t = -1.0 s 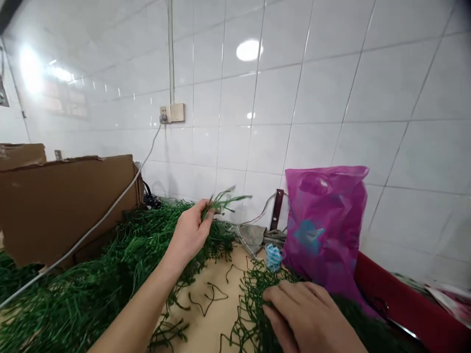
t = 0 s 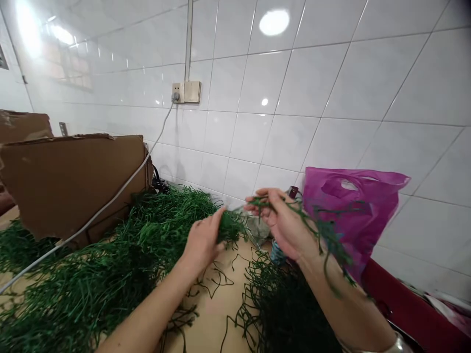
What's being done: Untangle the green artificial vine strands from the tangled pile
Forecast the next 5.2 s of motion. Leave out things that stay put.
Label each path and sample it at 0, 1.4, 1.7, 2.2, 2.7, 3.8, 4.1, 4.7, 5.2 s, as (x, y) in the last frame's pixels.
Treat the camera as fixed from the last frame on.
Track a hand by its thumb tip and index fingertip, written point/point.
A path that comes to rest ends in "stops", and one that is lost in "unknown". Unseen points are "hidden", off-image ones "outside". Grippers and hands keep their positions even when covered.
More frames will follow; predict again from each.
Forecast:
bunch of tangled green vine strands: (230, 226) (253, 336) (235, 301) (268, 278) (286, 283) (280, 280) (277, 277) (277, 280) (274, 273)
left hand: (223, 239)/(225, 206) (264, 330)/(257, 323) (237, 269)/(243, 270) (276, 260)/(287, 262) (285, 271)/(283, 268) (283, 280)/(273, 283) (277, 268)/(265, 280) (285, 284)/(274, 288) (283, 277)/(277, 280)
right hand: (269, 183)/(262, 193) (237, 334)/(229, 315) outside/(245, 299) (295, 282)/(287, 271) (294, 278)/(292, 286) (298, 272)/(294, 287) (298, 273)/(295, 285) (293, 278)/(289, 272) (286, 278)/(283, 276)

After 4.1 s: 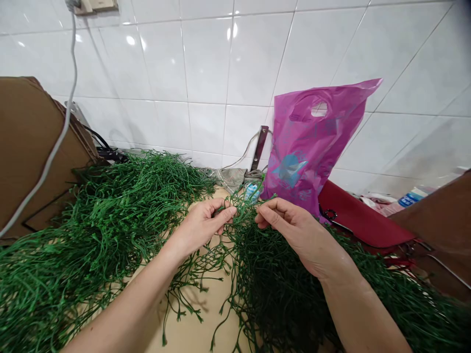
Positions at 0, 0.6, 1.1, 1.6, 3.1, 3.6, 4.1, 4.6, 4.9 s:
left hand: (240, 208)/(230, 221) (248, 220)/(238, 225) (245, 214)/(241, 218) (248, 212)/(242, 219) (245, 210)/(237, 213) (243, 222)/(239, 224) (241, 220)/(239, 222) (241, 226)/(237, 230) (241, 224)/(236, 229)
right hand: (259, 207)/(258, 218) (256, 213)/(252, 208) (249, 215)/(246, 214) (246, 216)/(241, 215) (277, 204)/(272, 204) (254, 216)/(247, 219) (250, 215)/(248, 218) (256, 223)/(254, 227) (253, 221)/(252, 229)

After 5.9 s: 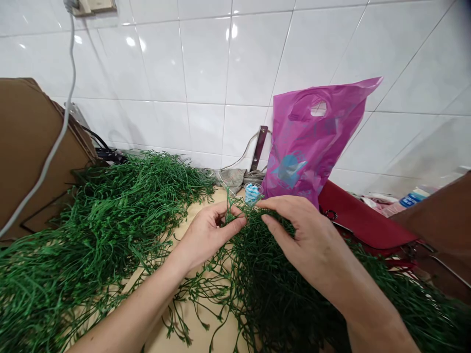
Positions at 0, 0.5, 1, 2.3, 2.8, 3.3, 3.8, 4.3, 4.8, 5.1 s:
bunch of tangled green vine strands: (234, 218) (239, 217) (232, 231) (231, 218) (229, 222) (236, 219) (234, 225) (237, 223) (227, 218) (231, 220)
left hand: (247, 218)/(243, 222) (250, 222)/(245, 227) (240, 240)/(244, 248) (239, 232)/(236, 211) (238, 217)/(235, 217) (244, 229)/(238, 229) (242, 233)/(236, 235) (243, 234)/(236, 238) (244, 217)/(240, 220) (245, 216)/(241, 218)
right hand: (266, 215)/(257, 208) (253, 222)/(248, 220) (251, 241)/(246, 260) (255, 213)/(250, 215) (267, 210)/(264, 216) (249, 228)/(246, 230) (251, 233)/(244, 234) (256, 234)/(251, 237) (286, 225)/(276, 228) (258, 217)/(252, 206)

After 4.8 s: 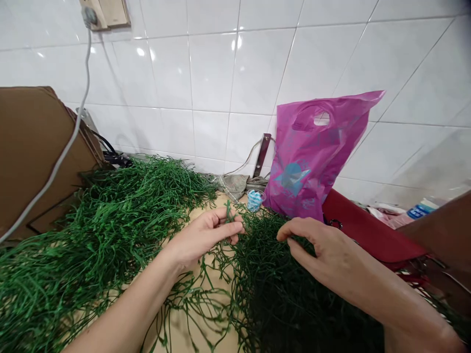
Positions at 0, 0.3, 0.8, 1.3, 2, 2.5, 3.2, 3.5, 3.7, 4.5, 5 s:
bunch of tangled green vine strands: (230, 226) (234, 228) (242, 224) (243, 229) (238, 238) (238, 233) (247, 230) (245, 229) (235, 229) (242, 230) (231, 225)
left hand: (247, 225)/(243, 228) (248, 224)/(244, 225) (246, 234)/(238, 219) (247, 231)/(246, 231) (256, 233)/(249, 245) (248, 225)/(246, 238) (249, 227)/(249, 232) (249, 226)/(249, 233) (241, 218)/(240, 226) (251, 228)/(247, 238) (232, 215)/(245, 220)
right hand: (289, 235)/(279, 237) (261, 225)/(255, 214) (259, 218)/(256, 224) (260, 228)/(255, 233) (296, 206)/(290, 210) (288, 217)/(283, 218) (268, 225)/(265, 230) (277, 206)/(275, 211) (309, 207)/(307, 212) (265, 218)/(254, 218) (306, 220)/(303, 223)

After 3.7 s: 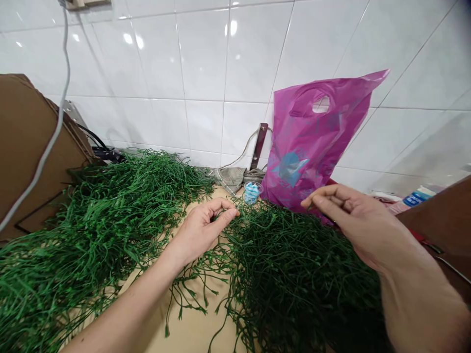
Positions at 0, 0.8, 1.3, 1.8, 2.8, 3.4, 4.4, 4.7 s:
bunch of tangled green vine strands: (230, 222) (237, 223) (226, 218) (239, 221) (245, 227) (238, 237) (222, 259) (222, 259)
left hand: (236, 210)/(236, 219) (246, 221)/(243, 231) (226, 208)/(241, 212) (245, 220)/(241, 212) (251, 219)/(247, 218) (256, 218)/(246, 220) (244, 235)/(220, 240) (227, 207)/(207, 228)
right hand: (306, 196)/(304, 201) (261, 209)/(250, 210) (303, 210)/(300, 213) (249, 214)/(240, 209) (256, 211)/(256, 216) (289, 214)/(291, 215) (248, 244)/(253, 274) (282, 214)/(280, 241)

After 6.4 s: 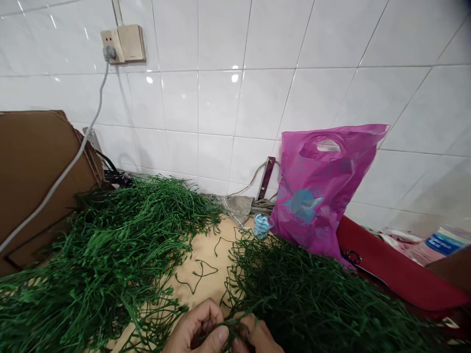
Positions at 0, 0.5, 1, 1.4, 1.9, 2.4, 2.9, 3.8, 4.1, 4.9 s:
bunch of tangled green vine strands: (230, 329) (234, 327) (226, 336) (229, 347) outside outside outside outside outside outside
left hand: (226, 324)/(215, 337) (223, 307)/(219, 313) (221, 320)/(218, 312) (228, 322)/(223, 323) (231, 329)/(225, 332) (233, 344)/(221, 352) (232, 349)/outside (236, 345)/outside outside (229, 332)/outside

